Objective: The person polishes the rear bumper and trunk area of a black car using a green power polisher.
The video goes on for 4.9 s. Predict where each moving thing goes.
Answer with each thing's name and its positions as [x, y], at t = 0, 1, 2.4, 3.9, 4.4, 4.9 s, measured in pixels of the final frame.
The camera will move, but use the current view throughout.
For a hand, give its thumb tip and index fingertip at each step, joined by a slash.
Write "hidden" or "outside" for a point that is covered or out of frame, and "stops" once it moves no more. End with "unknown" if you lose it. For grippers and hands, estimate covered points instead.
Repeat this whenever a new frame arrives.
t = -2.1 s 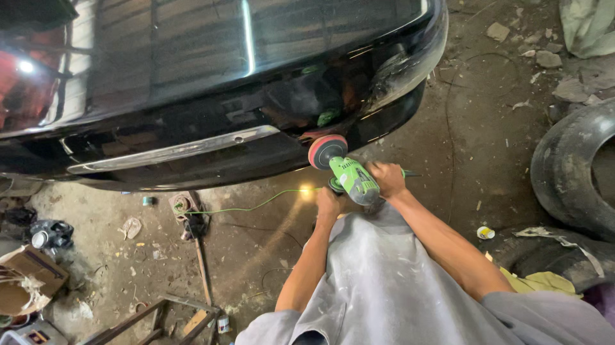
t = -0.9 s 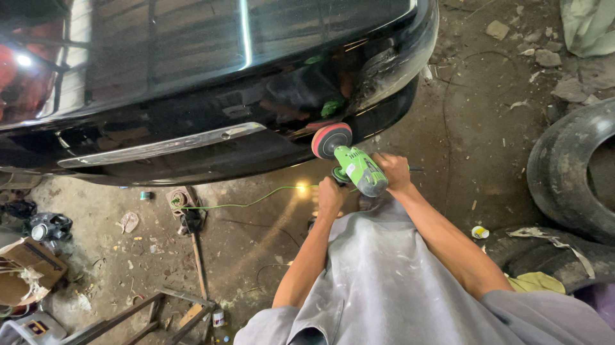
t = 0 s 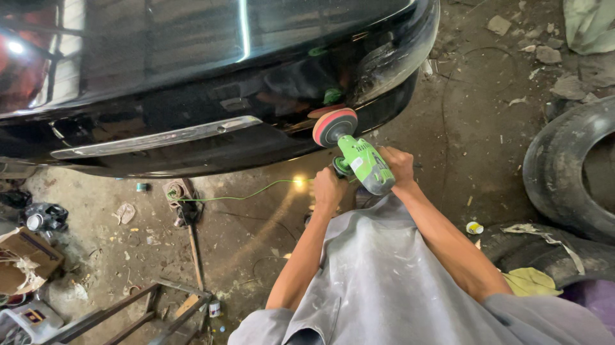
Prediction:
green power polisher: [358, 155] [336, 166] [337, 170] [349, 161] [296, 153] [354, 153]
left hand: [344, 174]/[339, 171] [338, 185]/[332, 187] [339, 186]/[331, 186] [345, 178]/[330, 172] [282, 177]/[279, 170] [331, 179]/[326, 172]
right hand: [373, 157]/[379, 157] [355, 171]/[358, 163] [356, 171]/[357, 165] [362, 162]/[367, 157] [314, 167]/[316, 153] [358, 160]/[365, 154]

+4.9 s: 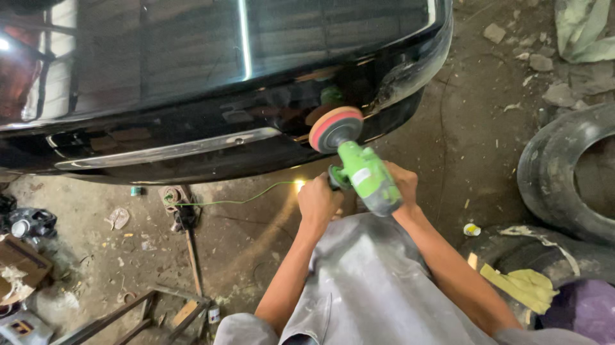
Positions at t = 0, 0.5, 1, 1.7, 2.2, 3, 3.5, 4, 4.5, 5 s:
green power polisher: [359, 165] [353, 173] [361, 167] [334, 155] [296, 149] [284, 139] [389, 118] [282, 138] [381, 122] [391, 150]
left hand: [335, 190]/[330, 183] [346, 188]/[339, 181] [353, 189]/[343, 178] [312, 182]/[305, 175] [280, 183]/[272, 181] [261, 177]/[255, 170] [351, 148]/[340, 149] [263, 174]/[257, 170] [353, 155]/[338, 153] [359, 182]/[350, 174]
right hand: [365, 173]/[371, 166] [372, 173]/[377, 168] [376, 171]/[381, 163] [342, 171]/[346, 159] [319, 182]/[323, 158] [308, 168]/[313, 154] [387, 147]/[390, 138] [308, 160]/[316, 149] [387, 149]/[386, 137] [403, 172]/[410, 156]

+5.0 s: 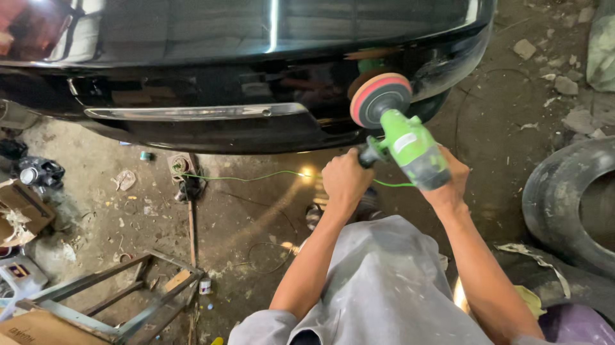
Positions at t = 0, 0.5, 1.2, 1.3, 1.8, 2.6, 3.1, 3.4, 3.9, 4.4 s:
green power polisher: [404, 137] [354, 168] [316, 163] [318, 164] [326, 165] [339, 164] [336, 161] [345, 160] [353, 157] [353, 157]
left hand: [365, 167]/[358, 158] [332, 189]/[326, 184] [297, 183]/[288, 182] [299, 182]/[288, 182] [302, 186]/[294, 181] [307, 181]/[304, 176] [307, 181]/[303, 176] [314, 180]/[309, 176] [321, 175]/[317, 173] [323, 176]/[318, 173]
right hand: [412, 161]/[423, 145] [369, 182]/[373, 171] [326, 182]/[331, 166] [325, 180]/[329, 165] [331, 182]/[334, 171] [341, 182]/[344, 177] [341, 178]/[343, 174] [348, 178]/[352, 174] [356, 178]/[359, 175] [357, 176]/[360, 174]

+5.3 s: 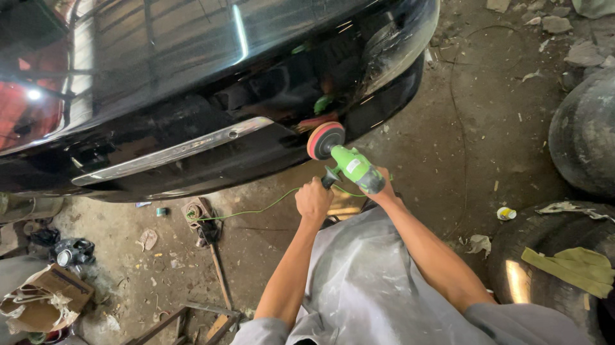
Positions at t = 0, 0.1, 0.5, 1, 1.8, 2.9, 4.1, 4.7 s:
green power polisher: [348, 161] [339, 163] [320, 167] [323, 171] [327, 173] [342, 164] [364, 148] [368, 135]
left hand: [325, 188]/[318, 187] [320, 191]/[313, 190] [307, 195]/[300, 194] [311, 194]/[302, 193] [316, 196]/[307, 196] [325, 191]/[319, 189] [338, 177]/[331, 174] [339, 170]/[331, 166]
right hand: [357, 178]/[359, 173] [348, 179]/[350, 172] [333, 182]/[334, 170] [334, 184]/[336, 171] [338, 190]/[338, 172] [354, 176]/[354, 168] [374, 162]/[374, 148] [377, 153]/[375, 145]

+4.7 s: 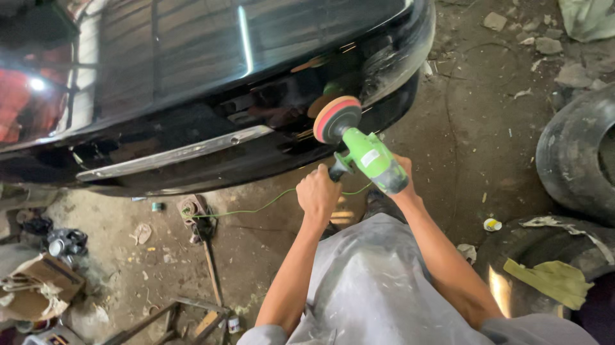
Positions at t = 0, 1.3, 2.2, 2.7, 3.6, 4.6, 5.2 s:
green power polisher: [362, 149] [254, 152] [356, 112] [299, 143] [263, 161] [303, 155] [144, 192]
left hand: [333, 182]/[325, 177] [239, 185]/[235, 182] [319, 151]/[310, 148] [275, 180]/[269, 176] [237, 198]/[224, 193] [264, 195]/[258, 186] [130, 224]/[128, 216]
right hand: [371, 167]/[369, 158] [268, 177]/[273, 160] [368, 143]/[373, 137] [312, 167]/[315, 148] [273, 193]/[281, 180] [311, 182]/[317, 175] [146, 218]/[160, 206]

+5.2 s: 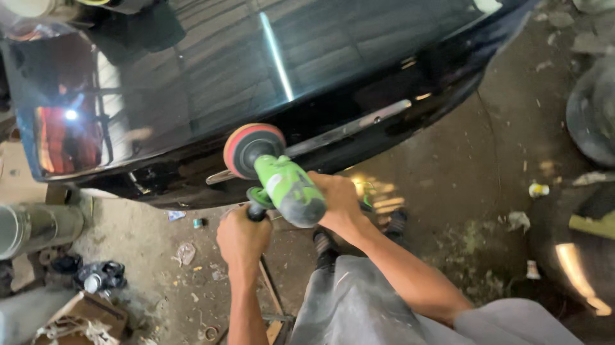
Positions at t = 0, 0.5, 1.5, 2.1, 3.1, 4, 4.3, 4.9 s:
green power polisher: [277, 177] [339, 153] [307, 175] [271, 198] [244, 199] [427, 151] [400, 161] [223, 219]
left hand: [261, 214]/[254, 206] [314, 193]/[307, 186] [275, 214]/[268, 203] [247, 240]/[243, 230] [230, 240]/[225, 232] [383, 187]/[373, 182] [359, 203]/[348, 196] [206, 257]/[204, 248]
right hand: [293, 201]/[303, 187] [355, 178]/[358, 157] [320, 201]/[328, 190] [285, 226]/[293, 213] [260, 224]/[276, 212] [424, 176]/[428, 165] [400, 187]/[404, 180] [232, 245]/[236, 224]

